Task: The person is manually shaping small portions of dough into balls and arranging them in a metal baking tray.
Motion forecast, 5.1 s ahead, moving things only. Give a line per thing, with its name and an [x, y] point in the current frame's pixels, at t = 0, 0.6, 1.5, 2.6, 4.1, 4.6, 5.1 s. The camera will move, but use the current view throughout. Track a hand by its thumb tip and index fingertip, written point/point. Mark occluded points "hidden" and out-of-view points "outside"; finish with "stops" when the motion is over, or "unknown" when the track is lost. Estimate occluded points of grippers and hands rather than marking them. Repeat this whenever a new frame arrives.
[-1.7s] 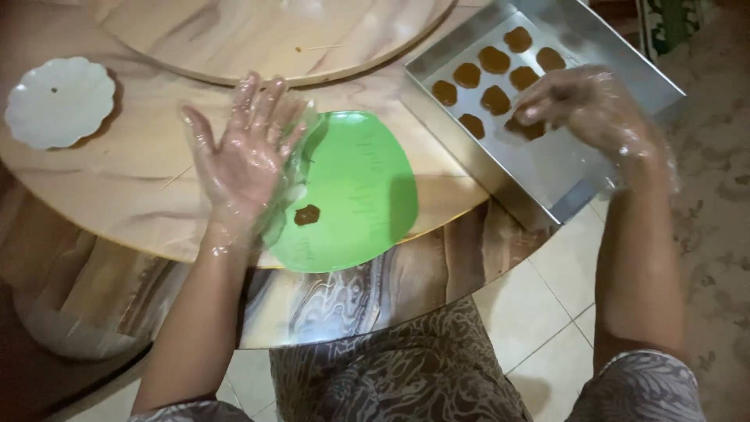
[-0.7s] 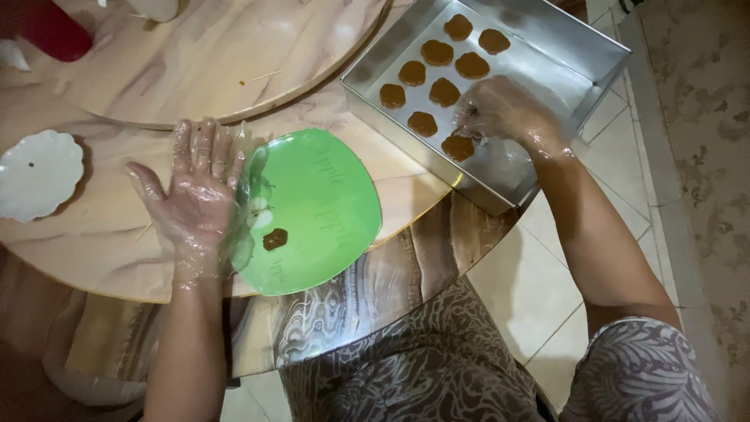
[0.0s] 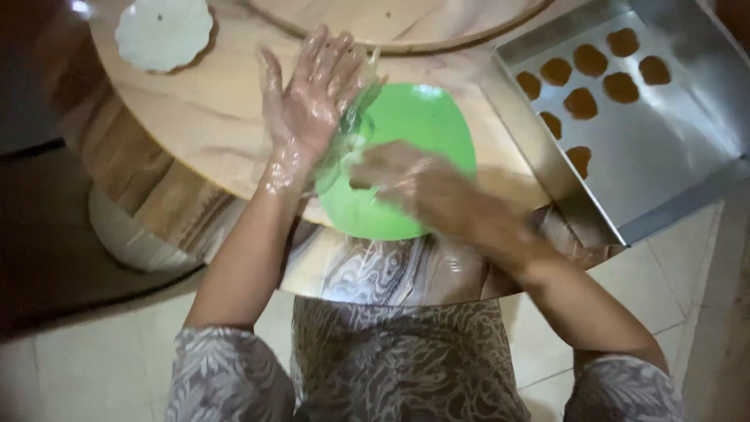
small brown dough piece: [360, 182] [368, 166] [381, 142] hidden [380, 165] [387, 155] [393, 144]
left hand: [262, 52]/[322, 31] [288, 56]/[347, 44] [334, 88]/[393, 78] [320, 80]/[390, 74] [332, 89]/[406, 87] [349, 97]/[409, 98] [338, 85]/[411, 92]
right hand: [369, 182]/[351, 164] [356, 184]/[343, 157] [374, 131]/[368, 126] [364, 136]/[353, 134] [375, 155]/[361, 130] [390, 126]/[376, 130] [366, 147]/[378, 133]

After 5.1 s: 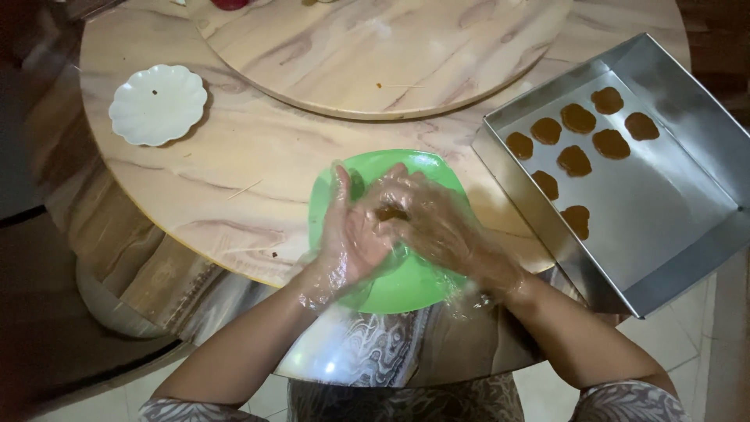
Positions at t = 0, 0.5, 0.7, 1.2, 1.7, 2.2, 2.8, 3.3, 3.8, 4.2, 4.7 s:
small brown dough piece: [391, 213] [392, 216] [392, 216] [393, 219] hidden hidden hidden [380, 224] [361, 225] [377, 225] [372, 219]
left hand: [334, 165]/[409, 166] [339, 169]/[407, 170] [334, 172]/[403, 164] [331, 169]/[398, 168] [317, 161]/[392, 153] [328, 168]/[393, 164] [310, 161]/[379, 153] [312, 168]/[375, 160] [316, 165]/[391, 158] [317, 172]/[384, 165] [325, 173]/[383, 172]
right hand: [365, 229]/[377, 208] [374, 207]/[379, 203] [372, 220]/[370, 215] [374, 219]/[384, 222] [359, 239]/[357, 227] [371, 234]/[375, 230] [373, 234]/[356, 225] [366, 230]/[370, 222] [357, 228]/[354, 214] [361, 233]/[369, 227] [371, 222]/[364, 207]

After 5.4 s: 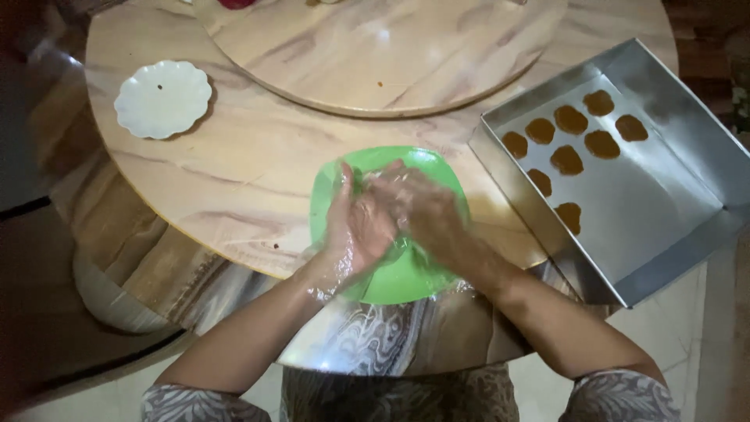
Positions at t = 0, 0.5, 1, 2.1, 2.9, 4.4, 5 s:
small brown dough piece: [381, 209] [385, 206] [395, 207] [400, 188] [392, 203] [377, 216] [360, 217]
left hand: [343, 166]/[399, 166] [340, 165]/[410, 179] [349, 169]/[409, 176] [345, 170]/[414, 172] [349, 165]/[408, 168] [338, 165]/[398, 172] [320, 148]/[403, 146]
right hand: [383, 203]/[376, 199] [365, 217]/[366, 197] [386, 203]/[386, 207] [397, 176]/[394, 167] [382, 184]/[379, 170] [368, 216]/[368, 212] [364, 221]/[361, 209]

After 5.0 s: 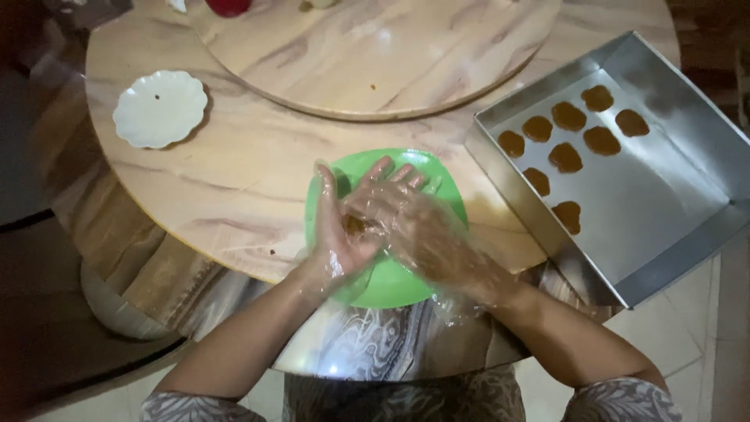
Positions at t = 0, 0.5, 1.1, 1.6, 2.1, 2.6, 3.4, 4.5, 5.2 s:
small brown dough piece: [354, 224] [366, 232] [372, 226] [378, 230] [382, 234] [345, 224] [357, 224] [362, 207] [355, 216]
left hand: [311, 156]/[396, 152] [319, 172]/[389, 169] [339, 172]/[404, 175] [332, 176]/[407, 172] [337, 190]/[396, 190] [301, 166]/[379, 154] [309, 166]/[389, 151] [327, 162]/[392, 160] [305, 170]/[383, 151]
right hand: [358, 229]/[356, 216] [364, 234]/[367, 221] [362, 233]/[360, 220] [372, 219]/[363, 214] [354, 221]/[360, 224] [359, 254]/[357, 225] [363, 233]/[355, 211] [366, 241]/[362, 223] [351, 272]/[338, 215]

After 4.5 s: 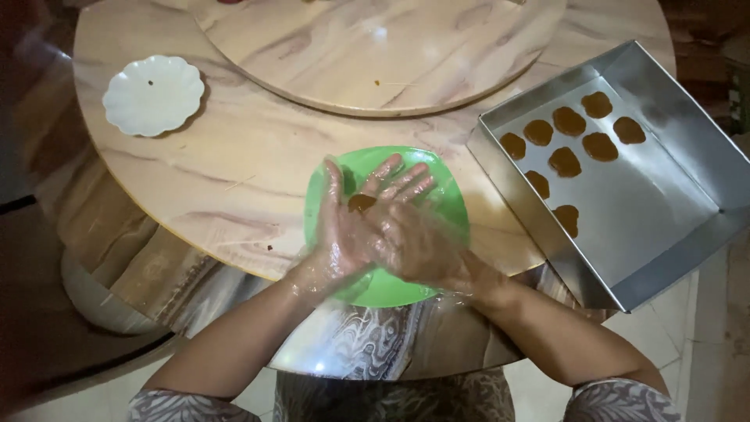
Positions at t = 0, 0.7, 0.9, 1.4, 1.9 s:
small brown dough piece: [362, 203] [355, 212] [353, 215] [381, 236] [348, 200]
left hand: [329, 157]/[393, 157] [305, 164]/[384, 147] [316, 151]/[408, 156] [344, 176]/[408, 188] [313, 163]/[394, 154]
right hand: [366, 237]/[362, 219] [349, 268]/[338, 211] [363, 229]/[355, 210] [364, 224]/[368, 221] [373, 221]/[367, 218]

